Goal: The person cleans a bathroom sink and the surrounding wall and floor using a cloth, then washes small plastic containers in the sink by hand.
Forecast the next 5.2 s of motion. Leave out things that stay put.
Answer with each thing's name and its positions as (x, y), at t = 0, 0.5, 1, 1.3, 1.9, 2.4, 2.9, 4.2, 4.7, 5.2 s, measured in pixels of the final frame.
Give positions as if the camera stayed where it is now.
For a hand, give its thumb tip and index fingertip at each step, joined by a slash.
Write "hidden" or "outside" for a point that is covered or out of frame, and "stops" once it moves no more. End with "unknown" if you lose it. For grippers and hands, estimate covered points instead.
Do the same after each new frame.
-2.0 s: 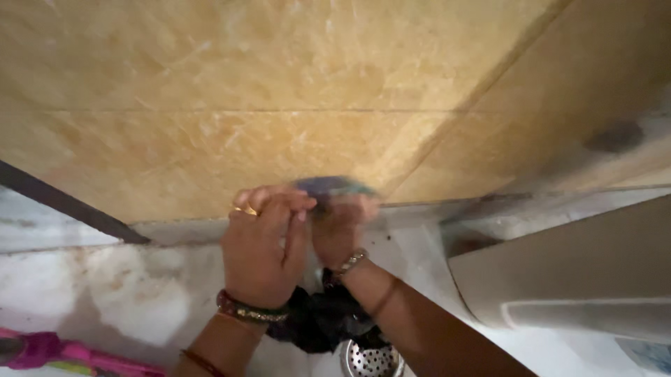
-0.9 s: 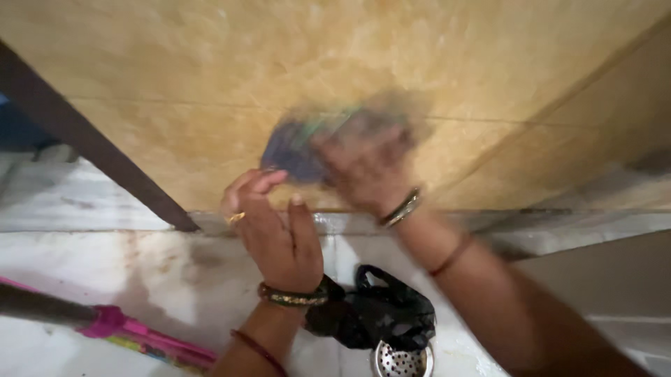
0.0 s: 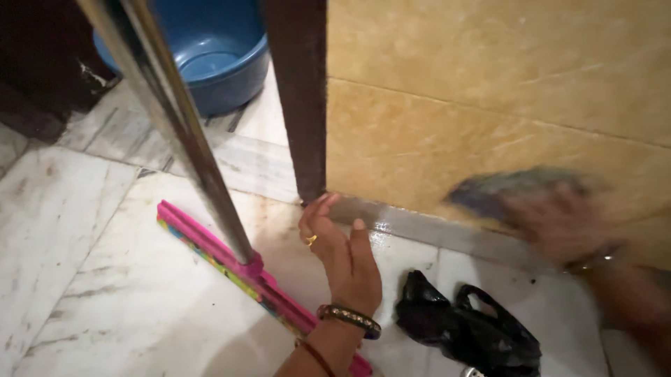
green and blue cleaning cloth: (508, 192) (341, 191) (369, 72) (507, 205) (575, 222) outside outside outside hidden hidden
left hand: (360, 223)/(337, 198) (319, 227)/(301, 208) (315, 225)/(297, 210) (338, 226)/(319, 207) (455, 182)/(434, 157) outside outside unknown
right hand: (503, 214)/(480, 184) (357, 224)/(330, 193) (397, 133)/(375, 95) (502, 219)/(473, 191) (580, 246)/(553, 219) (645, 217)/outside outside outside unknown

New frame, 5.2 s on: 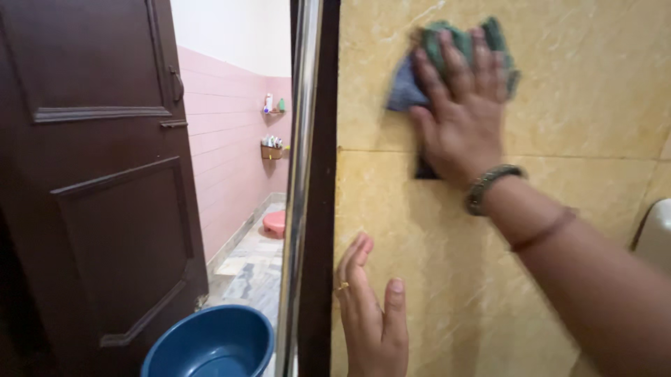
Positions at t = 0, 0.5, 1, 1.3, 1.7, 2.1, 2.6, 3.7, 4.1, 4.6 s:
green and blue cleaning cloth: (451, 65) (545, 188) (489, 247) (590, 117) (561, 170) outside (652, 246) outside outside outside
dark square scrub pad: (427, 165) (554, 250) (520, 302) (572, 190) (557, 232) outside hidden hidden outside outside
left hand: (393, 277)/(365, 242) (452, 230)/(421, 192) (470, 233)/(434, 185) (490, 260)/(458, 203) (479, 275)/(454, 220) (478, 264)/(456, 212) (548, 333)/(521, 284) outside outside outside
right hand: (411, 119)/(414, 65) (515, 220)/(508, 180) (473, 270)/(464, 231) (546, 143)/(581, 97) (573, 194)/(561, 150) outside (659, 304)/(622, 250) outside outside outside

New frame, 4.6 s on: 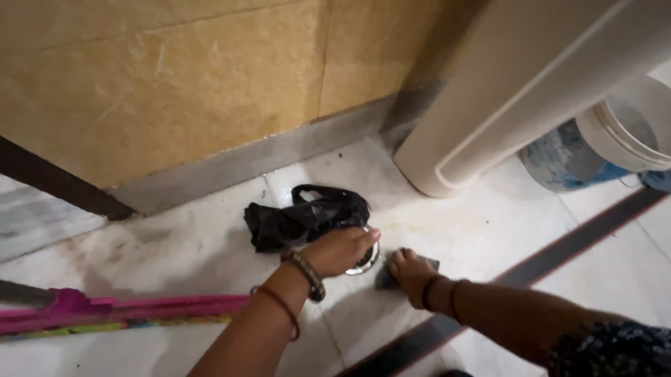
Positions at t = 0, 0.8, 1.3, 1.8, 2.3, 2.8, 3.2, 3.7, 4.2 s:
green and blue cleaning cloth: (396, 262) outside outside outside outside outside outside outside outside
left hand: (375, 236)/(372, 241) outside outside outside (432, 12)/(447, 12) outside (501, 14)/(524, 31) outside (460, 22)/(497, 20)
right hand: (400, 278)/(393, 268) outside outside outside outside outside outside outside outside

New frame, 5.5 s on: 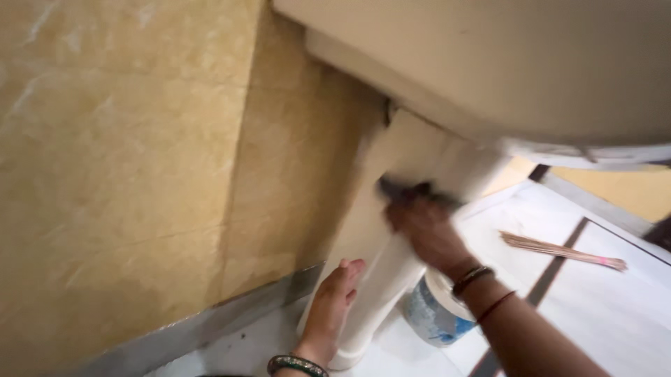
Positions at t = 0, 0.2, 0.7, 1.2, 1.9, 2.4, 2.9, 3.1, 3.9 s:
green and blue cleaning cloth: (417, 196) (448, 189) (530, 158) (581, 175) outside outside (471, 190) (479, 184) (453, 215)
left hand: (341, 262)/(362, 262) (365, 247)/(383, 244) (391, 241)/(400, 230) (411, 239)/(406, 244) (594, 184)/(566, 174) (532, 176)/(506, 167) (420, 187)/(390, 183) (408, 181)/(375, 172) (385, 239)/(348, 203)
right hand: (412, 225)/(394, 209) (448, 216)/(436, 203) (568, 149)/(558, 131) (607, 159)/(596, 138) outside outside (489, 168)/(480, 175) (480, 170)/(494, 169) (440, 186)/(438, 188)

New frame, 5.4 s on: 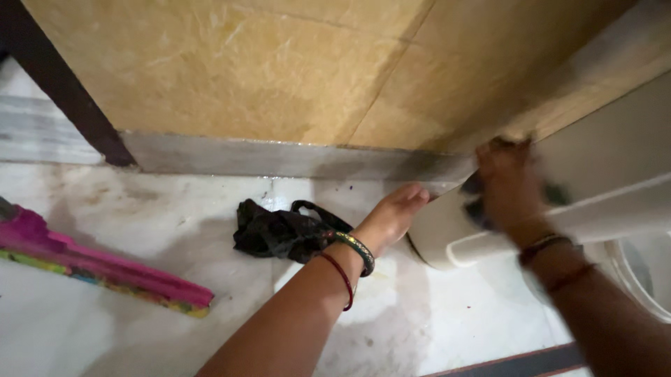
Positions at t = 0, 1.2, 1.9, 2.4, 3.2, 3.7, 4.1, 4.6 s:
green and blue cleaning cloth: (503, 191) (407, 190) (385, 215) (402, 201) (390, 210) (395, 235) (399, 242) (412, 270)
left hand: (424, 195)/(418, 187) (367, 242)/(374, 235) (376, 251)/(380, 243) (401, 212)/(399, 211) (412, 231)/(412, 227) (411, 247)/(413, 241) (413, 249)/(413, 244) (420, 261)/(420, 255)
right hand: (474, 188)/(477, 161) (393, 200)/(407, 183) (395, 220)/(399, 217) (400, 209)/(404, 202) (401, 212)/(404, 198) (390, 256)/(392, 237) (398, 257)/(400, 242) (415, 272)/(420, 259)

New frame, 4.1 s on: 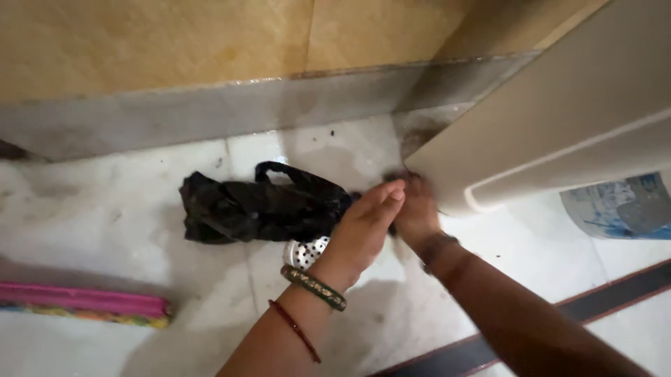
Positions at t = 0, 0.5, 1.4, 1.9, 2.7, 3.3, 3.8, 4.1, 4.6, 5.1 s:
green and blue cleaning cloth: (396, 186) (417, 220) (355, 170) (364, 180) (402, 232) (383, 159) (365, 131) (372, 113) (400, 217) (421, 254)
left hand: (397, 195)/(402, 187) (412, 210)/(417, 200) (408, 216)/(413, 207) (411, 199)/(413, 192) (389, 212)/(393, 200) (365, 215)/(373, 201) (361, 207)/(368, 195) (349, 208)/(356, 192) (349, 222)/(355, 208) (316, 179)/(323, 164)
right hand: (397, 206)/(397, 186) (422, 221)/(426, 203) (380, 191)/(384, 170) (383, 191)/(387, 176) (403, 229)/(409, 207) (398, 188)/(391, 167) (367, 164)/(370, 151) (368, 142)/(378, 123) (399, 243)/(405, 222) (390, 226)/(392, 236)

